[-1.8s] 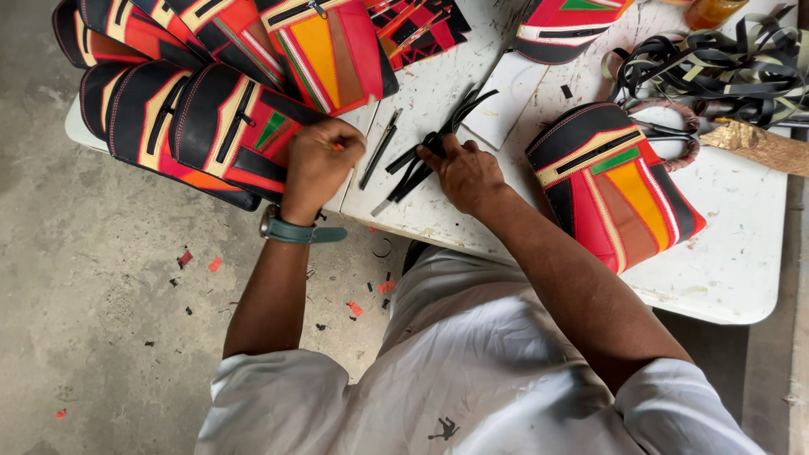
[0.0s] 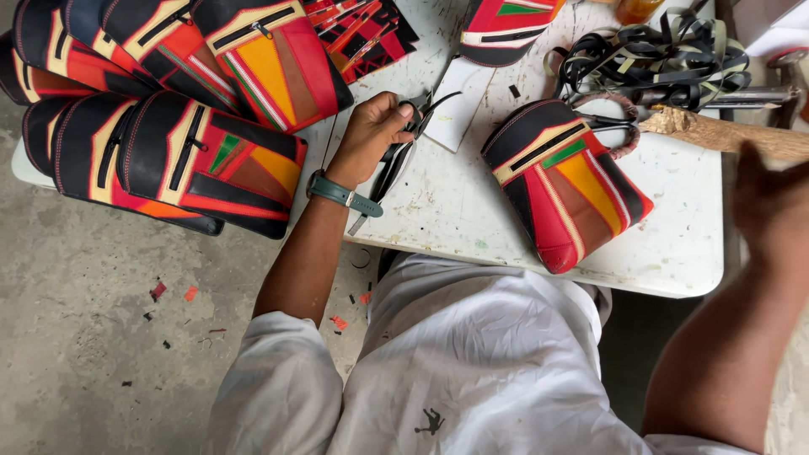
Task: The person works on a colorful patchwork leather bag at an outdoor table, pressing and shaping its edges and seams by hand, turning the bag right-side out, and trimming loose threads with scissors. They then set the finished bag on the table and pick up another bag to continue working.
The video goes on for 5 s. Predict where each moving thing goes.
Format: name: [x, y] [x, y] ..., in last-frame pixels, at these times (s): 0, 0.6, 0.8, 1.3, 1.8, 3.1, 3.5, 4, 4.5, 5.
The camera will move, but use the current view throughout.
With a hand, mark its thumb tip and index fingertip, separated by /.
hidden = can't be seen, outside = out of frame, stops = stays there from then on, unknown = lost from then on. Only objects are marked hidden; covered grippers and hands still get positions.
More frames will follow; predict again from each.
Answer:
colorful patchwork leather bag: [565, 185] [565, 185] [565, 185] [565, 185] [565, 185] [619, 185] [608, 184] [613, 183] [621, 183] [613, 187]
black strap with pale backing: hidden [452, 120] [488, 106] [559, 72] hidden [805, 266] [791, 273] [786, 290] [787, 297] [789, 286]
small bunch of black leather strips: [404, 145] [413, 146] [421, 133] [420, 122] [432, 144] stops
left hand: [413, 106]/[414, 113] [435, 138]/[436, 125] [430, 140]/[433, 125] [471, 149]/[460, 127] [444, 125]/[433, 110] [676, 264]/[725, 204] [677, 270]/[720, 211] [684, 282]/[735, 217] [697, 250]/[723, 215] [656, 254]/[678, 220]
right hand: [733, 131]/[768, 97] [485, 109]/[482, 96] [541, 91]/[532, 79] [615, 51]/[603, 44] unknown

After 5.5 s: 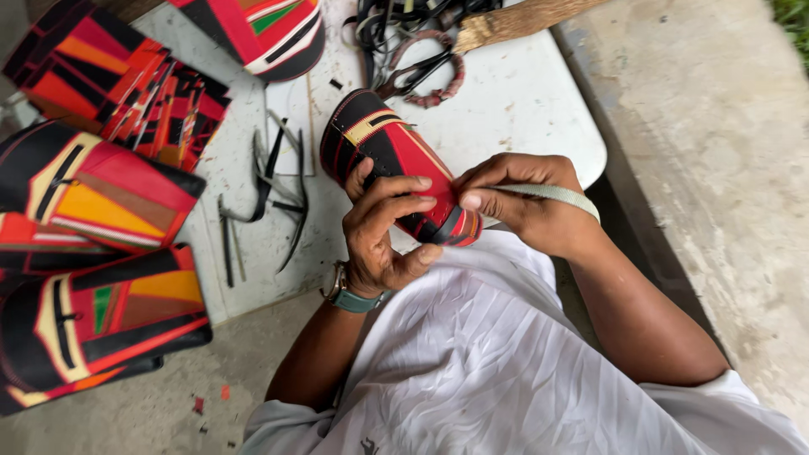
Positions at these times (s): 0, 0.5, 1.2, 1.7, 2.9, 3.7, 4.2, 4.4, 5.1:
colorful patchwork leather bag: [398, 164] [389, 173] [398, 163] [405, 154] [430, 127] [280, 50] [327, 47] [332, 46] [340, 61]
scissors with wrapped handles: [407, 76] [407, 76] [407, 76] [407, 76] [407, 76] [410, 92] [529, 142] [502, 153] [485, 150]
black strap with pale backing: [518, 190] [501, 204] [504, 198] [488, 185] [556, 134] [356, 101] [386, 101] [393, 100] [401, 109]
left hand: [436, 240]/[427, 201] [420, 248]/[408, 220] [429, 254]/[419, 218] [450, 226]/[435, 192] [516, 194]/[509, 139] [356, 142]/[339, 91] [386, 128]/[362, 92] [387, 130]/[366, 93] [398, 140]/[379, 96]
right hand: [471, 199]/[470, 192] [443, 220]/[447, 204] [451, 219]/[452, 209] [447, 217]/[438, 178] [492, 170]/[493, 121] [442, 102]/[436, 82] [522, 160]/[533, 136] [518, 186]/[519, 151] [500, 182]/[506, 148]

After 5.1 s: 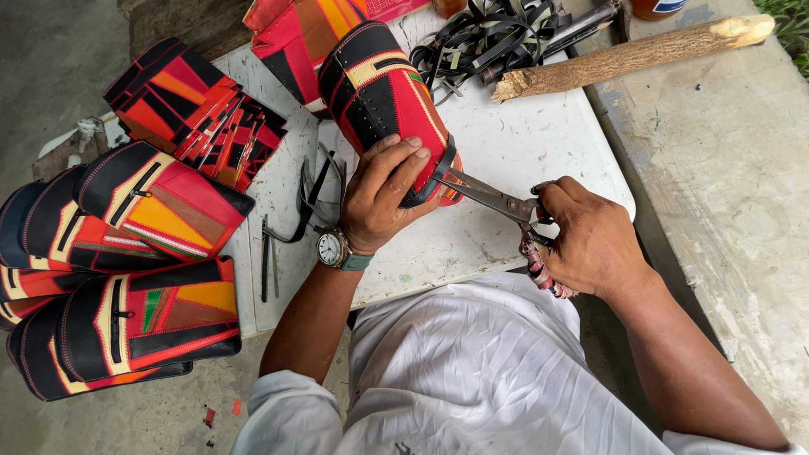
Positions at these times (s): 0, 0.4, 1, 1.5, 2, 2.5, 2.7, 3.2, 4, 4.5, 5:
colorful patchwork leather bag: [389, 114] [388, 120] [396, 153] [403, 166] [413, 180] [432, 158] [421, 148] [398, 160] [469, 124] [498, 127] [459, 125]
scissors with wrapped handles: [521, 212] [511, 218] [523, 191] [551, 157] [523, 183] stops
black strap with pale backing: [442, 162] [444, 165] [473, 157] [473, 157] [505, 165] [539, 172] [531, 159] [579, 164] [557, 201] [570, 208] [583, 216]
left hand: [437, 189]/[423, 151] [440, 195]/[424, 156] [438, 213]/[414, 184] [434, 205]/[423, 188] [395, 152]/[378, 142] [398, 58]/[385, 57] [489, 142]/[468, 81] [482, 186]/[478, 134] [510, 201]/[509, 140] [593, 200]/[586, 147] [499, 194]/[487, 152]
right hand: [531, 235]/[539, 203] [529, 238]/[532, 206] [549, 213]/[556, 197] [567, 178]/[590, 156] [483, 176]/[476, 164] [538, 155]/[534, 145] [532, 126]/[519, 125] [545, 129]/[550, 130] [536, 205]/[529, 164] [603, 176]/[605, 156] [571, 182]/[572, 154]

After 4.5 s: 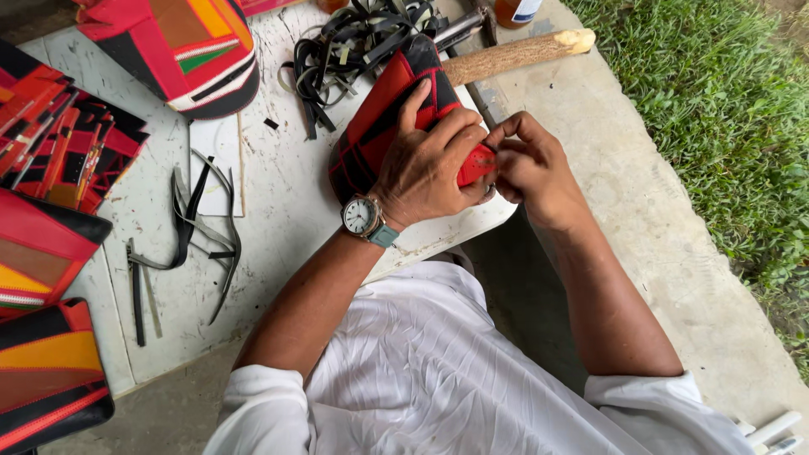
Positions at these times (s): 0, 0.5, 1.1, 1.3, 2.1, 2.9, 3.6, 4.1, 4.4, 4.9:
colorful patchwork leather bag: [402, 120] [368, 117] [322, 128] [341, 116] [390, 94] [344, 129] [340, 138] [338, 138] [335, 140] [357, 127]
black strap with pale backing: [475, 190] [486, 196] [376, 224] [382, 222] [518, 178] [490, 168] [460, 162] [453, 159] [456, 155] [452, 165]
left hand: [490, 182]/[481, 136] [412, 182]/[398, 142] [374, 196]/[338, 147] [388, 188]/[359, 139] [432, 148]/[443, 114] [439, 173]/[429, 127] [443, 176]/[436, 129] [440, 175]/[434, 131] [437, 168]/[432, 134] [423, 184]/[420, 135]
right hand: [496, 161]/[495, 144] [474, 167]/[471, 141] [362, 195]/[358, 173] [372, 188]/[378, 160] [518, 141]/[503, 141] [487, 147]/[486, 132] [449, 154]/[452, 144] [442, 153]/[450, 146] [429, 160]/[441, 138] [469, 173]/[472, 151]

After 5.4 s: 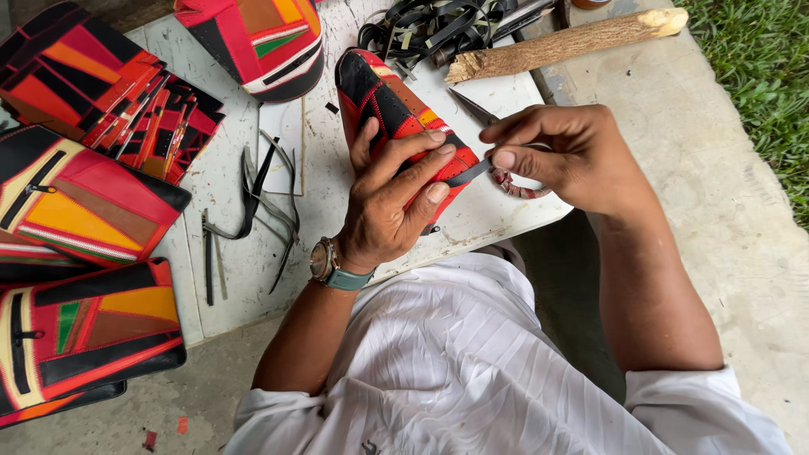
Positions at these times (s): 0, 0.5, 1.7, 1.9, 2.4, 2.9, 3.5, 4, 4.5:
colorful patchwork leather bag: [402, 129] [377, 140] [359, 152] [353, 150] [347, 143] [325, 123] [378, 133] [415, 108] [380, 125]
black strap with pale backing: [475, 171] [440, 181] [389, 199] [378, 199] [365, 162] [339, 127] [404, 159] stops
left hand: [442, 185]/[449, 149] [404, 197]/[407, 164] [360, 214]/[347, 191] [353, 212]/[342, 190] [373, 205]/[341, 149] [353, 167]/[329, 93] [414, 184]/[399, 125] [479, 158]/[476, 103] [409, 174]/[390, 112]
right hand: [501, 157]/[499, 152] [464, 173]/[464, 169] [404, 200]/[409, 186] [389, 194]/[395, 182] [366, 172]/[371, 143] [356, 141]/[350, 106] [475, 93]/[434, 58] [440, 70]/outside [535, 176]/[535, 130]

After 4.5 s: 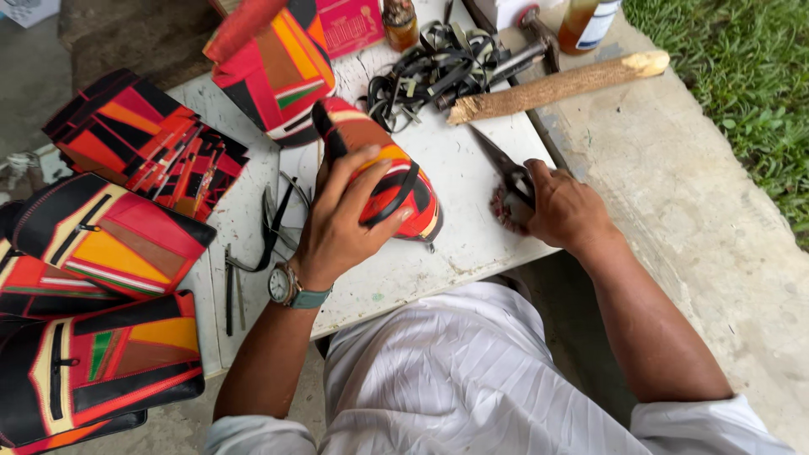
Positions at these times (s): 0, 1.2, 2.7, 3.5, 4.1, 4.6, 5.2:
colorful patchwork leather bag: [379, 171] [374, 158] [427, 121] [395, 180] [392, 245] [398, 231] [382, 238]
scissors with wrapped handles: [512, 179] [458, 237] [501, 206] stops
left hand: [408, 213]/[387, 159] [397, 208]/[371, 162] [378, 186]/[347, 157] unknown
right hand: [534, 210]/[531, 167] [472, 268]/[473, 224] [462, 123]/[464, 81] [512, 164]/[493, 117] [514, 128]/[487, 58] [535, 119]/[461, 63] [460, 205]/[446, 138]

